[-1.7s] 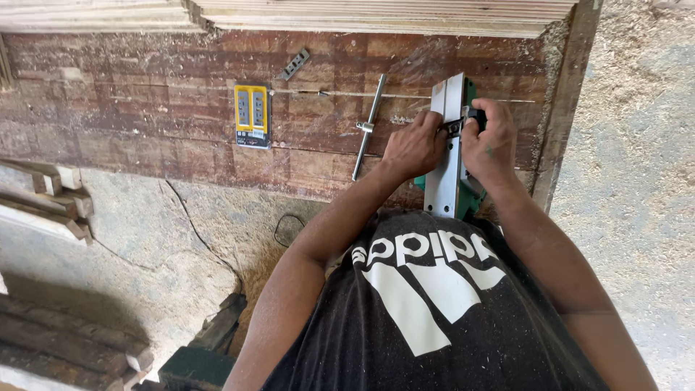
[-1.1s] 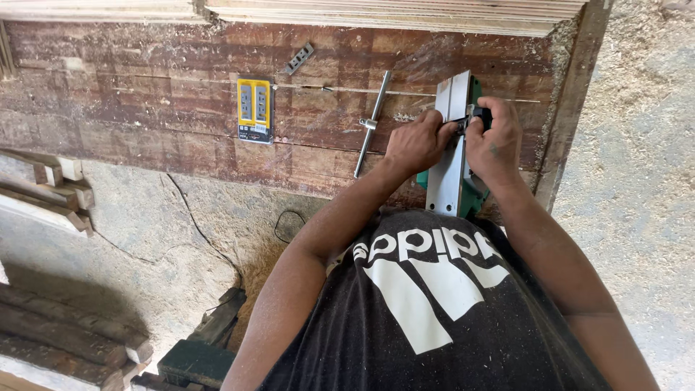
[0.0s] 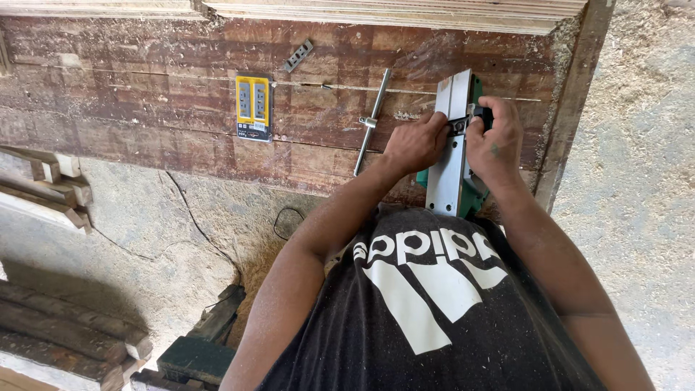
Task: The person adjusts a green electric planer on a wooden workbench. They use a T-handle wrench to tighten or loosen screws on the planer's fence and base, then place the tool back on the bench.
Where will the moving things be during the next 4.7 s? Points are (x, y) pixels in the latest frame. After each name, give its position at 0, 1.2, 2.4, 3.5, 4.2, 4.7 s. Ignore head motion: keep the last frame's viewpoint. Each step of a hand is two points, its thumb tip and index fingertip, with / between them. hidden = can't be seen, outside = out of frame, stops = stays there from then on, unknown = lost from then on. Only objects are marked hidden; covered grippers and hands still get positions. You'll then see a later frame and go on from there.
left hand: (447, 128)/(440, 124) (369, 82)/(368, 77) (430, 126)/(436, 123) (437, 128)/(435, 125) (441, 129)/(437, 122) (412, 128)/(410, 123)
right hand: (477, 118)/(485, 102) (477, 118)/(483, 103) (460, 135)/(463, 135) (464, 130)/(469, 130) (462, 124)/(461, 120) (471, 125)/(471, 114)

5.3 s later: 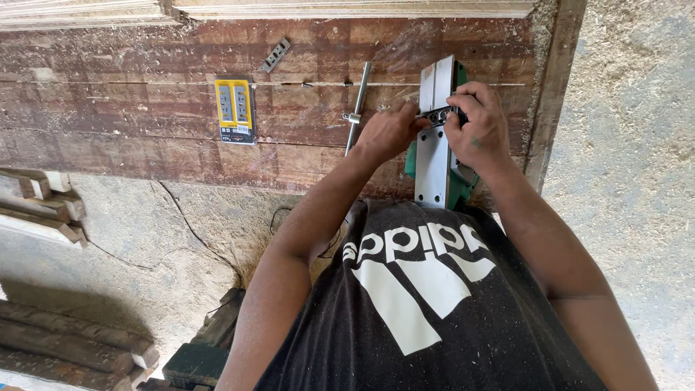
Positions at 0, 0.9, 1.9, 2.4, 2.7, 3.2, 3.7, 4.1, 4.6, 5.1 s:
green electric planer: (439, 139) (439, 138) (444, 135) (466, 113) (464, 114) (459, 116) (453, 122) (441, 138) stops
metal blade clamp plate with three holes: (434, 116) (437, 116) (441, 114) (463, 96) (459, 93) (455, 97) (452, 100) (437, 115) stops
left hand: (428, 122)/(412, 117) (423, 108)/(410, 123) (429, 123)/(419, 106) (448, 100)/(439, 96) (452, 93)/(448, 76) (444, 95)/(439, 74) (444, 98)/(434, 89) (420, 94)/(413, 108) (431, 123)/(444, 108) (437, 117)/(449, 106)
right hand: (453, 115)/(452, 104) (454, 114)/(453, 101) (468, 109)/(467, 91) (491, 73)/(486, 59) unknown

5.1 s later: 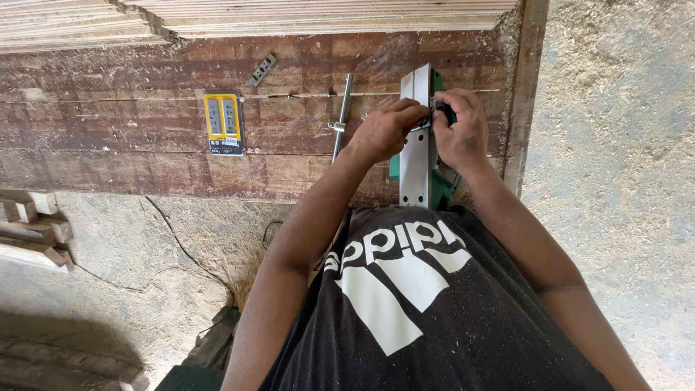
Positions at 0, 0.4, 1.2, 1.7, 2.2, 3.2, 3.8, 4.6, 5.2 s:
metal blade clamp plate with three holes: (421, 122) hidden hidden hidden (406, 122) hidden hidden hidden hidden
left hand: (417, 123)/(428, 112) (422, 110)/(409, 101) (419, 115)/(408, 111) (419, 109)/(404, 111) (387, 102)/(394, 112) (403, 123)/(397, 119) (406, 116)/(396, 120) stops
right hand: (439, 113)/(440, 98) (438, 117)/(435, 105) (433, 112)/(430, 101) (433, 112)/(431, 100) (417, 120)/(423, 110) (412, 119)/(415, 109) (414, 115)/(425, 104) (415, 117)/(425, 103) (422, 115)/(429, 105)

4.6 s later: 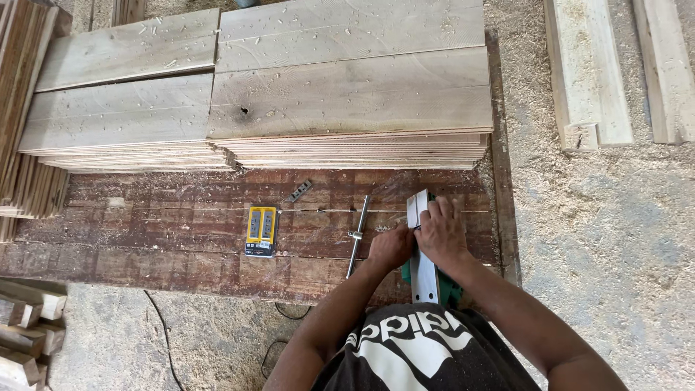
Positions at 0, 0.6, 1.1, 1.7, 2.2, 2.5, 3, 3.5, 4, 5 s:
metal blade clamp plate with three holes: hidden hidden hidden hidden hidden hidden (413, 232) (388, 221) (331, 254) (355, 250)
left hand: (413, 231)/(405, 236) (414, 229)/(406, 237) (412, 231)/(402, 235) (410, 236)/(402, 232) (410, 231)/(403, 232) (409, 232)/(401, 229) (409, 229)/(403, 229) (384, 223)/(382, 222) (318, 243)/(314, 248) (348, 249)/(350, 245)
right hand: (421, 229)/(427, 219) (426, 228)/(431, 220) (421, 230)/(424, 222) (417, 231)/(420, 227) (417, 231)/(420, 225) (420, 228)/(424, 223) (423, 225)/(423, 224) (399, 230)/(399, 222) (423, 213)/(427, 203) (391, 257)/(390, 242)

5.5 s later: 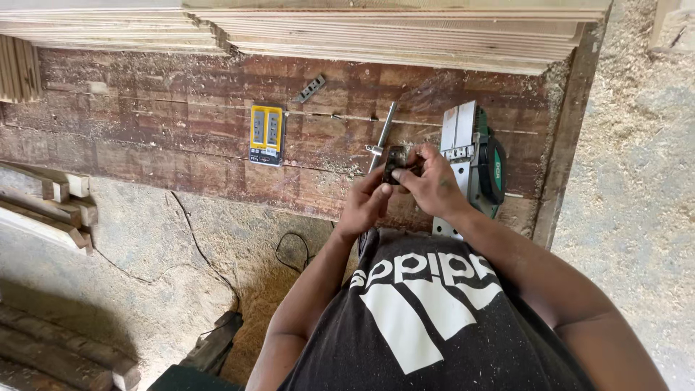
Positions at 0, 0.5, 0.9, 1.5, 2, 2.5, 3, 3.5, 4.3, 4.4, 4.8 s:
green electric planer: (467, 168) (467, 168) (451, 180) (460, 173) (462, 174) (504, 164) (488, 167) (467, 163) (503, 164) (462, 162) (508, 175)
metal blade clamp plate with three holes: (395, 164) (325, 158) (361, 124) (366, 121) stops
slotted planer blade: (457, 153) (457, 153) (457, 153) (454, 156) (406, 143) (379, 193) (387, 204) (362, 223) (321, 216) (326, 215) (319, 210)
left hand: (386, 185)/(392, 166) (321, 168)/(318, 161) (361, 123)/(353, 112) (435, 161)/(437, 155) (395, 155)/(392, 156) (376, 193)/(373, 195) (385, 199)/(381, 200) (371, 215)/(368, 213) (339, 212)/(338, 210) (343, 208)/(342, 207) (333, 206)/(333, 207)
right hand: (394, 173)/(406, 167) (469, 153)/(471, 144) (470, 135)/(491, 115) (484, 148)/(501, 127) (474, 152)/(500, 136) (512, 161)/(533, 134) (465, 162)/(486, 140) (439, 179)/(438, 147) (469, 158)/(481, 139) (432, 179)/(430, 151) (533, 172)/(557, 136)

